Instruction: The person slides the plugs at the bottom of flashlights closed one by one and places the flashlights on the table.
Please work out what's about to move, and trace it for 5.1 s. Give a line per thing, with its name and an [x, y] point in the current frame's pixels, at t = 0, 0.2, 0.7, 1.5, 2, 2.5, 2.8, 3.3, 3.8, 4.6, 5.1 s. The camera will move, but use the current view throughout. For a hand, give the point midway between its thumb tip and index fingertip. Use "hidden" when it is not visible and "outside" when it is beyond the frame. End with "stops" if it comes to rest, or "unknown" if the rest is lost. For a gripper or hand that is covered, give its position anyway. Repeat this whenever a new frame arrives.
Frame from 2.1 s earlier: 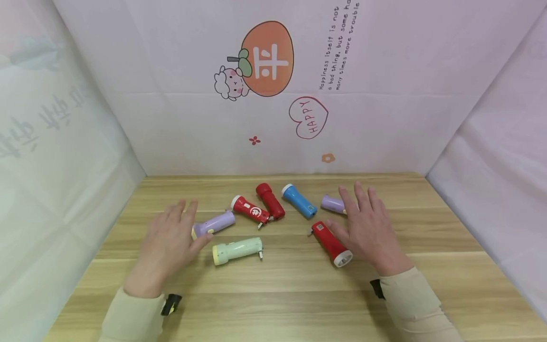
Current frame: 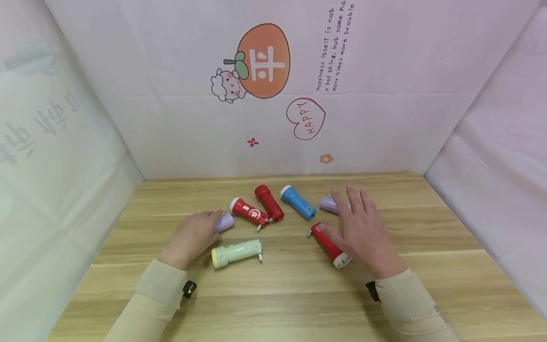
right hand: [333, 209] [332, 210] [330, 211] [329, 213] [329, 213] [328, 214] [328, 214] [328, 215] [327, 216] stops

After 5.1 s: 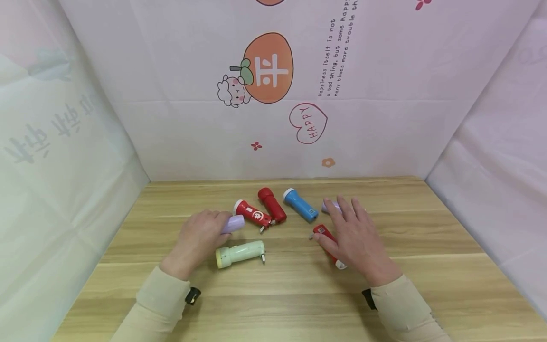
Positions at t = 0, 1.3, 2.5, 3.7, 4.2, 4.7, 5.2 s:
purple flashlight with yellow rim: [225, 226] [242, 230] [253, 234] [264, 236] [266, 237] stops
left hand: [236, 226] [252, 231] [265, 232] [276, 235] [280, 236] stops
right hand: [326, 219] [319, 221] [305, 227] [294, 233] [290, 235] stops

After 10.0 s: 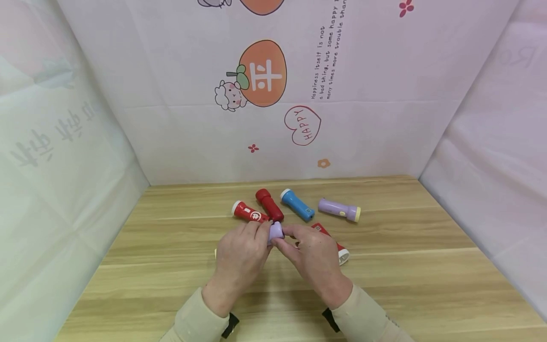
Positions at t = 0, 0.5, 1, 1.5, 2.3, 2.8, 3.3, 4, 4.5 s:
purple flashlight with yellow rim: [265, 235] [266, 234] [264, 235] [263, 234] [261, 234] [260, 234] [256, 234] [233, 229] [212, 225]
left hand: [276, 231] [276, 231] [275, 231] [275, 230] [273, 230] [270, 230] [263, 228] [242, 222] [223, 221]
right hand: [281, 237] [282, 237] [282, 238] [281, 237] [281, 237] [279, 237] [280, 237] [290, 233] [295, 231]

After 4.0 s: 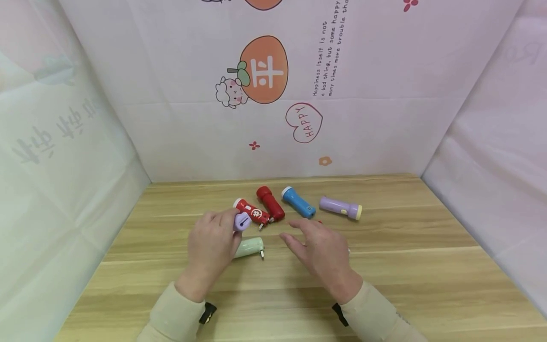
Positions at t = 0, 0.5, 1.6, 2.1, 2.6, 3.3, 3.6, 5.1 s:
purple flashlight with yellow rim: [233, 227] [213, 223] [192, 225] [193, 228] [194, 229] [191, 229] stops
left hand: [243, 220] [223, 219] [199, 223] [205, 226] [207, 236] [207, 240] [205, 243] [198, 233]
right hand: [291, 231] [295, 229] [297, 229] [300, 229] [307, 227] [313, 229] stops

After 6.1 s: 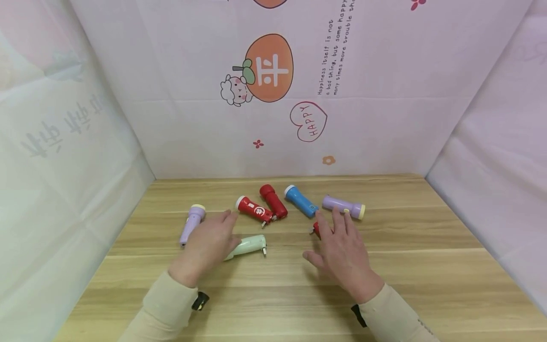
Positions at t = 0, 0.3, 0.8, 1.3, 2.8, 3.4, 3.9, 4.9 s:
pale green flashlight: [242, 246] [242, 246] [244, 246] [244, 246] [245, 245] [249, 244] [254, 243] [264, 245]
left hand: [244, 226] [252, 233] [254, 238] [255, 248] [254, 248] [259, 246] [264, 242] [275, 243]
right hand: [317, 233] [317, 234] [316, 235] [315, 235] [313, 236] [312, 236] [310, 233] [302, 226]

